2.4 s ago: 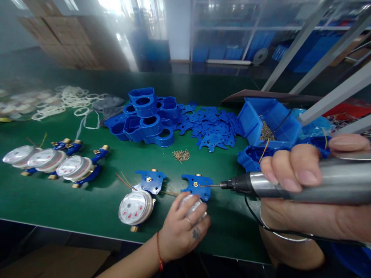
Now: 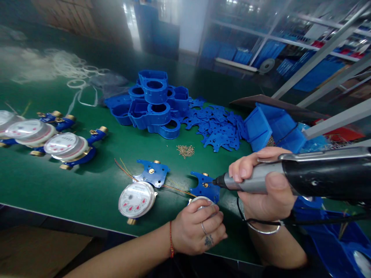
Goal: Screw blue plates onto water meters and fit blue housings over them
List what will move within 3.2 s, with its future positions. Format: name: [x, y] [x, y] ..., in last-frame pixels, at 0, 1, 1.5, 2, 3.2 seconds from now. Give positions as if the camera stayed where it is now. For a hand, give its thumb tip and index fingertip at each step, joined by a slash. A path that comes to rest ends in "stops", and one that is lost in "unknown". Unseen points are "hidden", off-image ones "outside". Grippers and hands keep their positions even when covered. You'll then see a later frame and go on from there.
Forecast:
silver and black electric screwdriver: [290, 174] [276, 173] [271, 172] hidden [234, 203]
left hand: [227, 234]/[225, 227] [228, 234]/[226, 228] [228, 234]/[225, 227] [228, 234]/[225, 227] [221, 247]/[226, 241]

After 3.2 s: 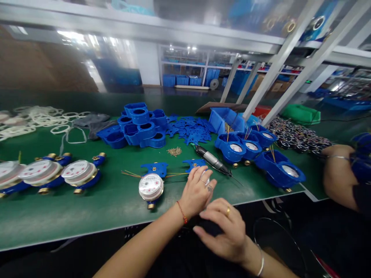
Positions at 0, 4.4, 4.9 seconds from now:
right hand: [201, 221]/[205, 214] [262, 189]/[256, 196] unknown

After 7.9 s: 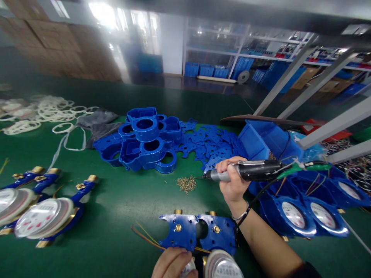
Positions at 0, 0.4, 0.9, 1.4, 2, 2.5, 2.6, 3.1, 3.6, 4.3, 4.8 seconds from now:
silver and black electric screwdriver: [241, 171] [245, 172] [293, 193] [292, 188] [295, 193] [295, 194] [295, 194] [297, 207] [283, 203] [257, 234] [247, 217]
water meter with blue plate: hidden hidden [178, 267] [178, 267] [178, 267] [178, 267] [178, 267] [178, 267] [178, 267] [178, 263] [174, 274]
right hand: [229, 166]/[232, 164] [235, 166]/[237, 163] [323, 181]/[303, 171] [313, 175]/[297, 169] [321, 185]/[297, 172] [326, 189]/[299, 174] [323, 189]/[299, 174] [330, 206]/[303, 183] [289, 200]/[273, 178] [254, 243]/[244, 220] [242, 216]/[237, 200]

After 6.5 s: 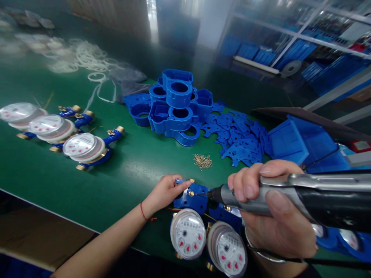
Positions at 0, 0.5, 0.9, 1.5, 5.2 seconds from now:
silver and black electric screwdriver: [296, 197] [285, 203] [282, 205] [277, 208] hidden
water meter with blue plate: [188, 226] [188, 226] [188, 219] [189, 218] [200, 235]
left hand: [191, 183]/[180, 191] [185, 177]/[176, 188] [214, 251]/[206, 253] [210, 247]/[205, 251] [213, 208]/[215, 232]
right hand: [269, 190]/[267, 175] [258, 194]/[257, 179] unknown

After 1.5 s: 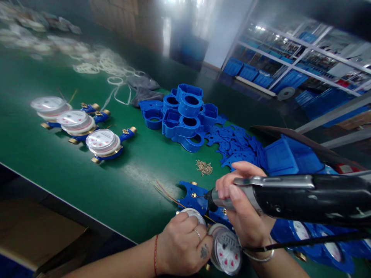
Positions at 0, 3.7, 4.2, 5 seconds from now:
silver and black electric screwdriver: [270, 195] hidden hidden [330, 205]
water meter with blue plate: [192, 215] [207, 224] [207, 224] [190, 215]
left hand: [211, 240]/[206, 245] [219, 202]/[218, 224] [226, 206]/[215, 228] [200, 241]/[218, 239]

